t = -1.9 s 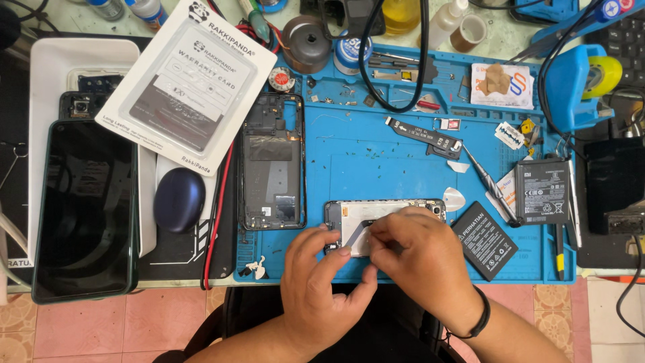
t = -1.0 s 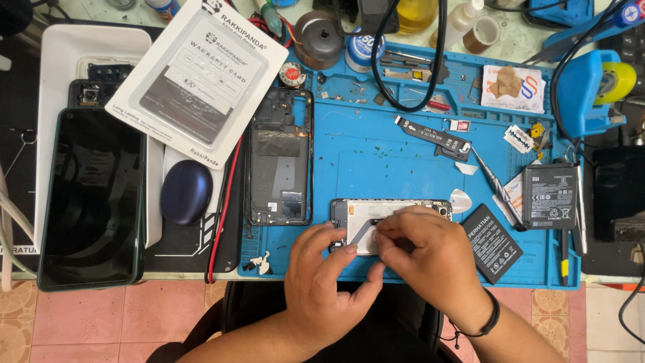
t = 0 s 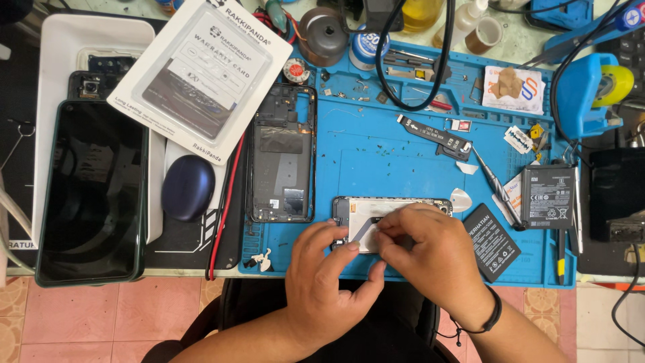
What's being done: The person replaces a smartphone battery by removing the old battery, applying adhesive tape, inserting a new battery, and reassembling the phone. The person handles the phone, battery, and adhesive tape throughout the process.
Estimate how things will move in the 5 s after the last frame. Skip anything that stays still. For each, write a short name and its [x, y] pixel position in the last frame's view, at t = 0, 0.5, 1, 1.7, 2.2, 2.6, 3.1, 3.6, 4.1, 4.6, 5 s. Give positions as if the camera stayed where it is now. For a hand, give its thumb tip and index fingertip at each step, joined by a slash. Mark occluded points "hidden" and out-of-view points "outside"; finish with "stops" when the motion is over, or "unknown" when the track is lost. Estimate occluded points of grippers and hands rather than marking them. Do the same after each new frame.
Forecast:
opened smartphone with exposed circuit board: [393, 224] [392, 223] [392, 223] [389, 224] [387, 227] [387, 227] [387, 227] [392, 225] [388, 239] [382, 194] [382, 186]
black Rakkipanda BN59 battery: [489, 242] [489, 242] [489, 242] [489, 242] [489, 242] [489, 242] [490, 251] [536, 272] [516, 276] [497, 258] [455, 239]
left hand: [379, 264]/[353, 242] [378, 264]/[351, 243] [357, 265]/[342, 248] [363, 265]/[336, 244] [373, 264]/[340, 242] [374, 266]/[344, 246] [380, 272]/[358, 250] [397, 261]/[415, 186] [412, 258]/[387, 232] [387, 206]/[391, 188] [377, 199]/[392, 173]
right hand: [384, 240]/[385, 228] [383, 240]/[385, 227] [385, 245]/[378, 215] [387, 238]/[390, 213] [491, 178]/[484, 165] [483, 236]/[513, 207] [472, 258]/[503, 226] [534, 263]/[545, 267] [477, 291]/[522, 260] [509, 261]/[538, 243] [483, 242]/[488, 219]

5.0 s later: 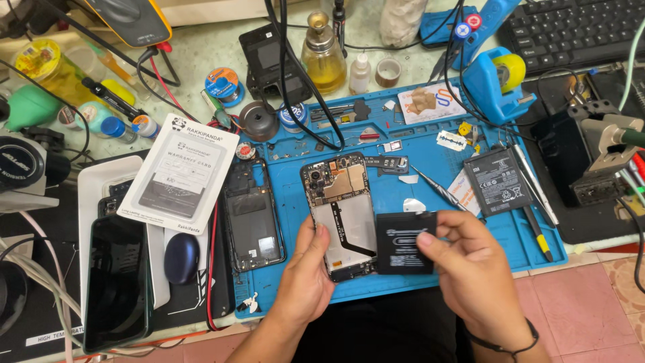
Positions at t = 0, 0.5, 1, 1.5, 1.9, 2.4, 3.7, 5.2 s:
opened smartphone with exposed circuit board: [343, 217] [345, 217] [349, 220] [349, 227] [354, 229] [360, 233] [365, 239] [368, 241]
black Rakkipanda BN59 battery: [406, 243] [351, 238] [348, 237] [347, 242] [351, 244] [358, 247] [359, 253] [359, 254]
left hand: [319, 226]/[336, 204] [316, 229]/[337, 206] [339, 237]/[341, 205] [343, 245]/[342, 211] [353, 254]/[348, 218] [365, 266]/[357, 223] [364, 270]/[360, 231] [365, 271]/[363, 230]
right hand: [427, 238]/[428, 217] [368, 234]/[371, 217] [354, 232]/[373, 218] [368, 242]/[372, 226] [372, 249]/[373, 233] [366, 234]/[376, 205] [382, 234]/[388, 222] [379, 236]/[371, 209]

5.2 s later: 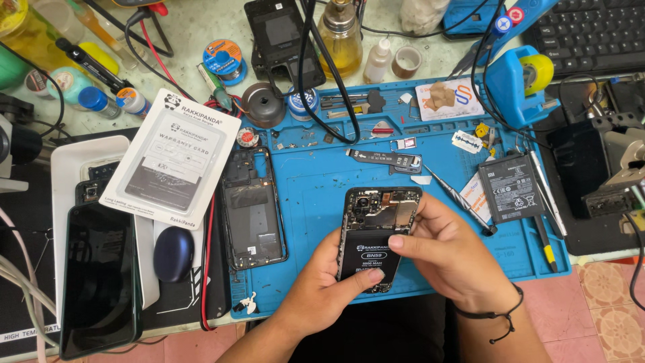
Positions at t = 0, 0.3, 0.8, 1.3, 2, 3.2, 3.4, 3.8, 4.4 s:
left hand: [377, 274]/[374, 229] [378, 274]/[377, 226] [379, 275]/[380, 228] [377, 274]/[378, 229] [380, 275]/[381, 231] [377, 271]/[375, 220] [376, 270]/[371, 217] [380, 274]/[369, 217] [376, 267]/[362, 213]
right hand: [396, 239]/[387, 209] [404, 235]/[394, 215] [405, 239]/[394, 213] [400, 235]/[397, 224] [402, 235]/[403, 222] [400, 231]/[386, 214] [391, 240]/[378, 215] [387, 241]/[375, 223] [390, 233]/[381, 222]

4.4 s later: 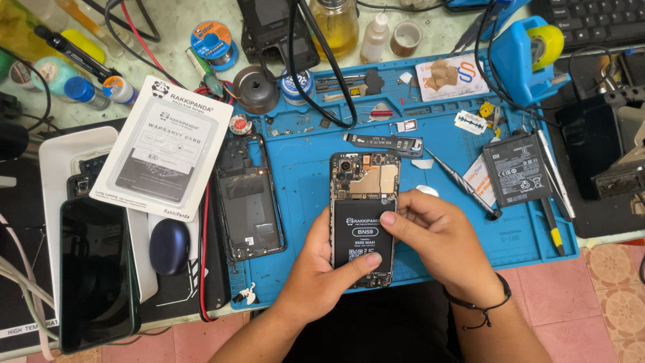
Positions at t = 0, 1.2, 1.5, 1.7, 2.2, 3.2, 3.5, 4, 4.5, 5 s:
opened smartphone with exposed circuit board: [363, 220] [366, 223] [397, 222] [407, 240] [367, 242] [375, 239] stops
black Rakkipanda BN59 battery: [364, 236] [372, 236] [406, 235] [421, 244] [384, 241] stops
black flex ribbon cable: [383, 143] [383, 143] [383, 143] [383, 143] [383, 143] [374, 147] [391, 206] [382, 223] stops
left hand: [373, 256]/[358, 201] [363, 250]/[364, 213] [356, 255]/[328, 203] [350, 271]/[302, 222] [361, 277]/[321, 216] [367, 271]/[317, 207] [364, 271]/[312, 205] [364, 271]/[319, 205] [361, 271]/[323, 206] [364, 269]/[324, 207]
right hand: [388, 221]/[378, 209] [387, 242]/[379, 228] [425, 234]/[409, 219] [429, 231]/[415, 218] [377, 232]/[376, 213] [370, 151]/[362, 142] [392, 207]/[381, 197] [381, 248]/[362, 232] [367, 260]/[348, 237] [371, 259]/[350, 233]

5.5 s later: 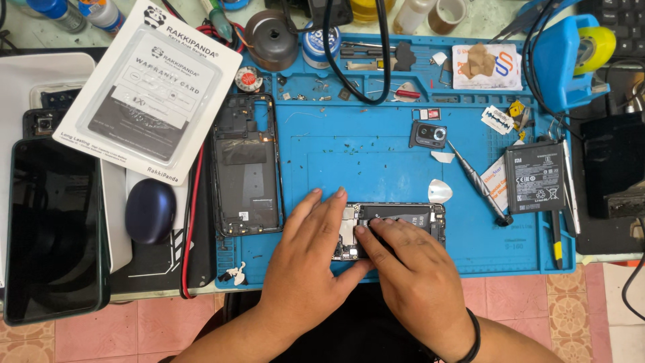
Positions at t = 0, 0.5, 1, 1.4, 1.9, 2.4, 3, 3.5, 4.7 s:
left hand: [369, 262]/[341, 192] [366, 262]/[342, 192] [363, 263]/[341, 192] [362, 263]/[342, 195] [362, 264]/[351, 209] [373, 263]/[358, 224] stops
right hand: [377, 255]/[361, 227] [377, 252]/[359, 223] [371, 246]/[359, 223] [373, 250]/[359, 224] [374, 258]/[361, 228] [433, 244]/[441, 221] [428, 238]/[440, 210] [428, 231]/[440, 207] [430, 232]/[441, 204]

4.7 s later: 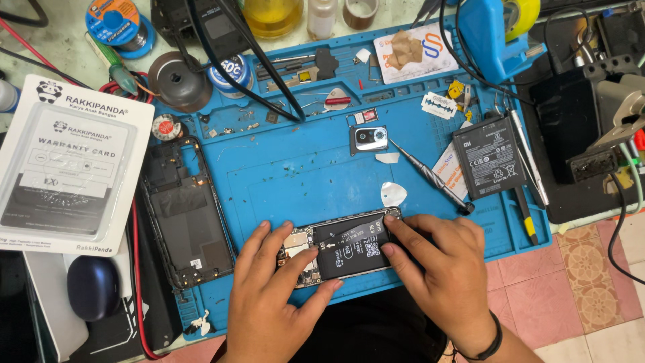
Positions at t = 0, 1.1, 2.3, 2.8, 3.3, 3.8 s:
black flex ribbon cable: [353, 235] [351, 241] [344, 246] [337, 248] [340, 244] [341, 245]
left hand: [335, 285]/[312, 252] [335, 289]/[302, 248] [332, 295]/[297, 245] [328, 300]/[293, 243] [317, 295]/[293, 242] [318, 292]/[295, 243]
right hand: [386, 248]/[391, 218] [384, 252]/[387, 221] [399, 192]/[387, 186] [311, 312]/[302, 266] [310, 297]/[306, 262] [313, 288]/[307, 262]

